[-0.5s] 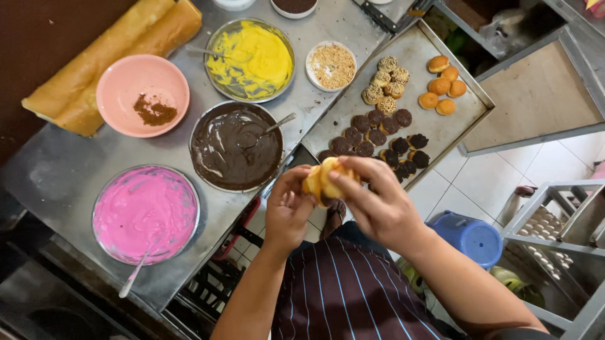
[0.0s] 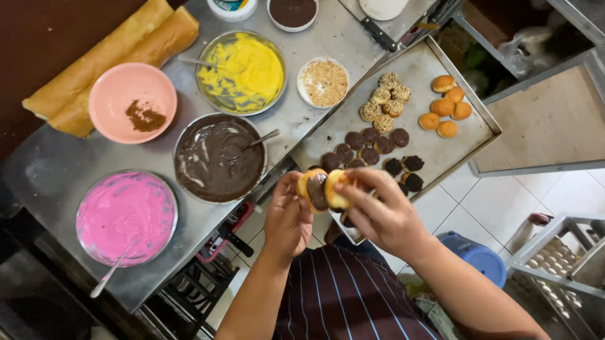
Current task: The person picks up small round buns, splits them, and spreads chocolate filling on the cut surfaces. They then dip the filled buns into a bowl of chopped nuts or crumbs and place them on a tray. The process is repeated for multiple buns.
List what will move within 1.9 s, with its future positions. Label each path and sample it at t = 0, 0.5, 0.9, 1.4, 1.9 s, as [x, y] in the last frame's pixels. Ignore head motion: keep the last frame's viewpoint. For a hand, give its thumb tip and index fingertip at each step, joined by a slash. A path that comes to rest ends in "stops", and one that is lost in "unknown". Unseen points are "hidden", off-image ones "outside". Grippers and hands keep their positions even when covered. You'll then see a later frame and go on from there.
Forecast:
small round bun with chocolate coating: [313, 189] [352, 171] [335, 157] [307, 126] [307, 138]
small round bun with chocolate coating: [337, 189] [389, 156] [366, 141] [343, 136] [336, 87]
left hand: [310, 195]/[301, 178] [348, 177]/[340, 161] [326, 159]/[320, 149] [302, 135]/[298, 121] [302, 151]/[309, 132]
right hand: [345, 204]/[335, 189] [399, 169]/[387, 160] [376, 153]/[363, 141] [352, 142]/[347, 122] [335, 98]/[339, 84]

